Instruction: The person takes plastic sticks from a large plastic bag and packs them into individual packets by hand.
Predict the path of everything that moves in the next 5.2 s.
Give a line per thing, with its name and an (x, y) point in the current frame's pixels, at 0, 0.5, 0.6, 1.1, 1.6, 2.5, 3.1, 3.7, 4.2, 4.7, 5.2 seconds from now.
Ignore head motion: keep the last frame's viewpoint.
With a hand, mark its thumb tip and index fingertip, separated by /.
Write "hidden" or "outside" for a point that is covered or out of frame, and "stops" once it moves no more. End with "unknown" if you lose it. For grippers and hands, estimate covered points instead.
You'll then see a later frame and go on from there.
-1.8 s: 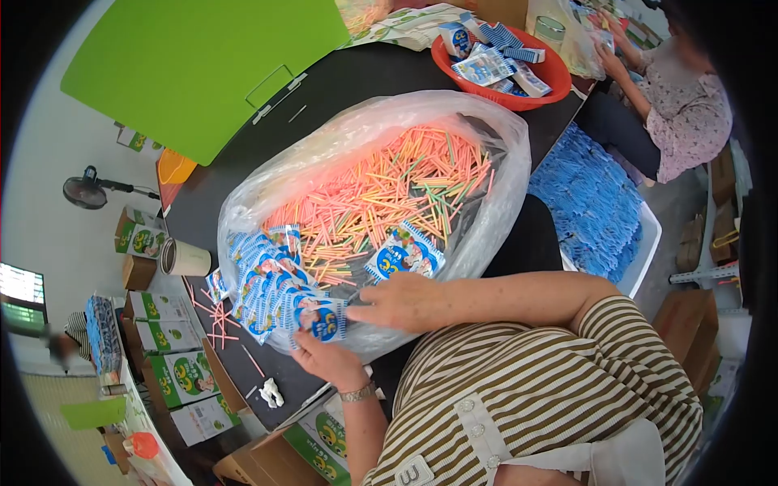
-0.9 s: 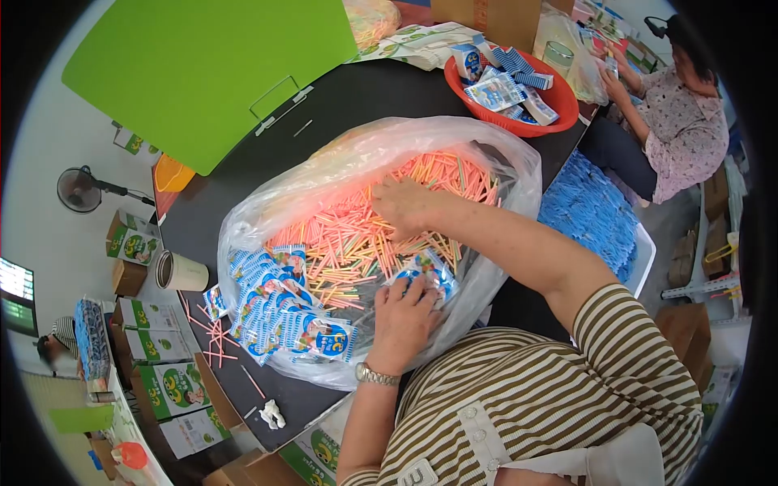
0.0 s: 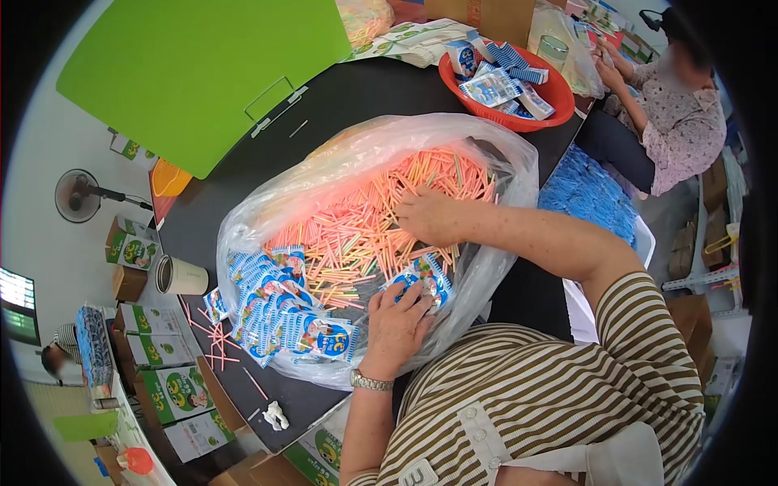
blue striped packet: (419, 282) (419, 282) (419, 282) (419, 282) (419, 282) (419, 282) (423, 291) (424, 294) (423, 307) (374, 361) (361, 363)
bunch of colored plastic sticks: (411, 202) (406, 193) (404, 196) (382, 220) (372, 233) (455, 230) (421, 257) (427, 246) (409, 267) hidden hidden
left hand: (428, 320)/(430, 300) (424, 214)/(423, 206) (429, 197)/(433, 193) (373, 205)/(389, 196) (354, 215)/(373, 210) (424, 265)/(414, 253) (411, 280)/(399, 279) (413, 278)/(414, 284) (409, 284)/(413, 279) (391, 358)/(370, 336) (367, 367)/(359, 360)
right hand: (421, 234)/(412, 226) (425, 211)/(423, 209) (422, 223)/(423, 223) (440, 205)/(447, 202) (427, 209)/(424, 181) (459, 252)/(454, 249) (428, 282)/(423, 280) (443, 251)/(434, 244) (428, 297)/(413, 286) (401, 354)/(386, 351) (382, 353)/(373, 349)

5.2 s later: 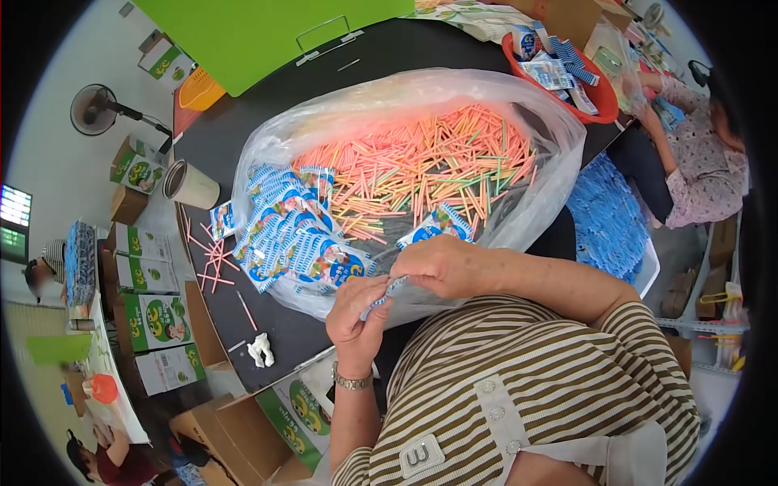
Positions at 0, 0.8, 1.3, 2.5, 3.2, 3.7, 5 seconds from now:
blue striped packet: (383, 295) (354, 265) stops
bunch of colored plastic sticks: hidden hidden hidden (439, 131) (447, 150) (451, 164) (403, 185)
left hand: (389, 300)/(384, 289) (338, 266)/(324, 257) (240, 247)/(230, 238) (454, 200)/(439, 182) (437, 146)/(456, 143) (458, 159)/(459, 148) (393, 178)/(405, 169)
right hand: (409, 287)/(400, 281) (464, 163)/(470, 169) (513, 178)/(514, 175) (456, 144)/(451, 142) (453, 160)/(443, 140) (470, 180)/(467, 135) (432, 182)/(443, 183)

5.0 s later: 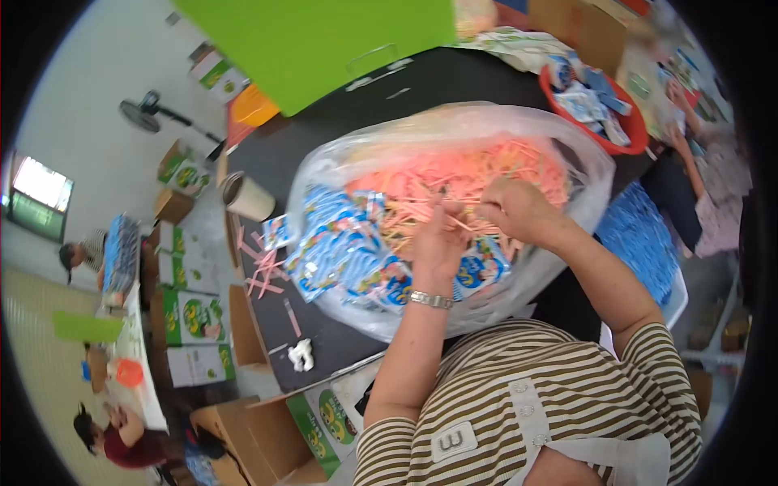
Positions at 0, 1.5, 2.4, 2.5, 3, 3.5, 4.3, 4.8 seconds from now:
bunch of colored plastic sticks: (447, 214) (480, 211) (530, 196) (529, 213) (514, 237) (513, 230) (499, 233) (505, 232)
left hand: (439, 206)/(450, 199) (491, 207)/(499, 204) (482, 206)/(474, 195) (482, 247)/(471, 236) (484, 248)/(479, 244) (475, 250)/(469, 248) (477, 247)/(472, 251) (480, 257)/(471, 264)
right hand: (473, 213)/(483, 214) (493, 212)/(494, 212) (533, 204)/(528, 197) (538, 230)/(534, 225) (516, 259)/(514, 253) (517, 234)/(512, 231) (502, 251)/(500, 247) (522, 240)/(514, 229)

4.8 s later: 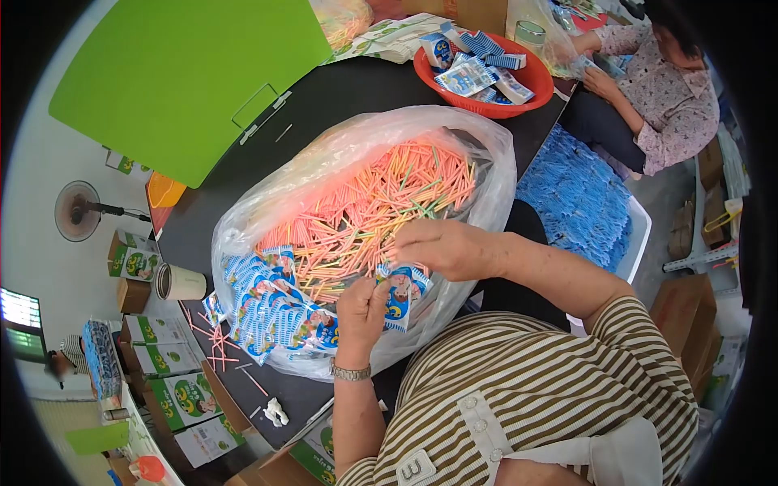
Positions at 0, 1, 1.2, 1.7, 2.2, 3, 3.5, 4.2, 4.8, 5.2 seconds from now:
blue striped packet: (396, 298) (347, 336) (321, 340) (316, 329) stops
bunch of colored plastic sticks: hidden hidden hidden hidden hidden (395, 197) (374, 180) (375, 199) (370, 204) (379, 214)
left hand: (386, 285)/(382, 293) (364, 333)/(344, 318) (333, 344)/(305, 343) (393, 300)/(378, 282) (396, 293)/(387, 272) (394, 292)/(386, 270) (397, 179)/(405, 179) (378, 187)/(395, 183) (364, 186)/(379, 185) (384, 208)/(399, 217)
right hand: (414, 261)/(399, 255) (366, 324)/(358, 320) (330, 330)/(327, 329) (359, 246)/(355, 243) (404, 193)/(400, 184) (409, 217)/(407, 209) (393, 212)/(389, 211) (397, 220)/(404, 212) (392, 228)/(401, 225) (412, 177)/(411, 167)

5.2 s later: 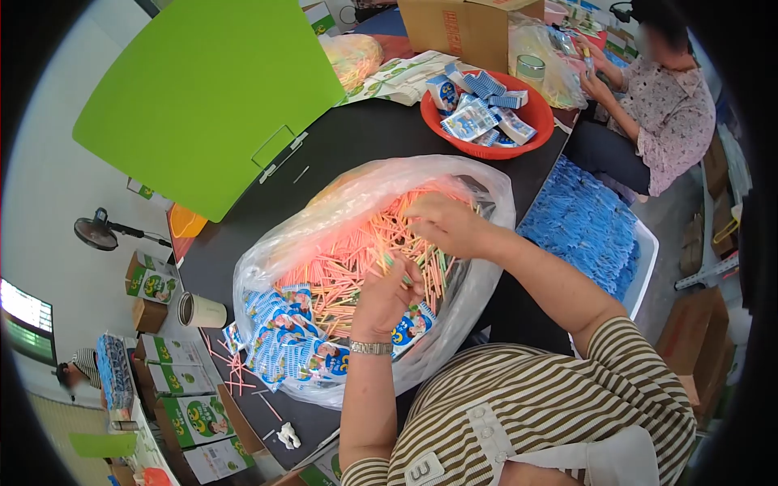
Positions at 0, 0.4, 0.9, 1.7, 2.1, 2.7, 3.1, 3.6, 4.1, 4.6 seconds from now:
blue striped packet: (411, 326) (411, 326) (411, 326) (411, 326) (411, 326) (397, 302) (398, 310) (399, 315) (403, 322) (369, 375)
bunch of colored plastic sticks: (387, 261) (384, 274) (379, 286) (432, 249) (432, 262) (408, 288) (422, 272) (412, 268) (393, 298) hidden
left hand: (391, 256)/(404, 264) (401, 276)/(408, 285) (407, 290)/(408, 291) (399, 317)/(388, 311) (382, 306)/(378, 307) (393, 302)/(387, 302) (395, 298)/(390, 306) (389, 307)/(388, 312) (402, 313)/(401, 303) (389, 371)/(373, 352)
right hand: (416, 228)/(415, 218) (407, 233)/(405, 228) (389, 299)/(383, 289) (442, 255)/(438, 253) (438, 250)/(429, 251) (417, 296)/(406, 288) (430, 263)/(417, 260) (423, 261)/(412, 252) (412, 308)/(397, 300) (389, 366)/(386, 363)

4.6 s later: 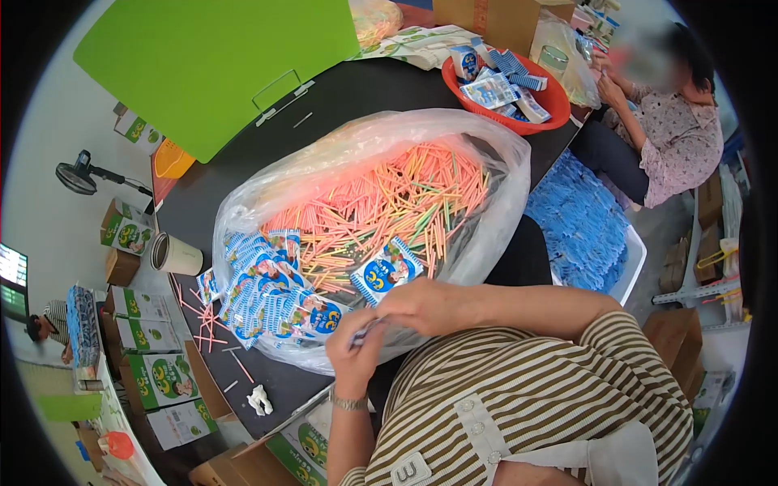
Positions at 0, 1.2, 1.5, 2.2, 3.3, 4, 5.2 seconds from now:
blue striped packet: (365, 333) (322, 316) stops
bunch of colored plastic sticks: hidden (438, 164) (413, 181) (386, 201) (412, 208) (405, 226) (441, 213)
left hand: (384, 331)/(368, 308) (414, 269)/(401, 240) (427, 201)/(418, 192) (376, 183)/(394, 183) (417, 208)/(434, 208) (428, 244)/(430, 245) (383, 244)/(379, 242)
right hand: (389, 324)/(386, 320) (460, 190)/(450, 182) (424, 206)/(422, 208) (394, 209)/(395, 198) (430, 234)/(417, 186) (417, 210)/(401, 196) (449, 212)/(439, 202)

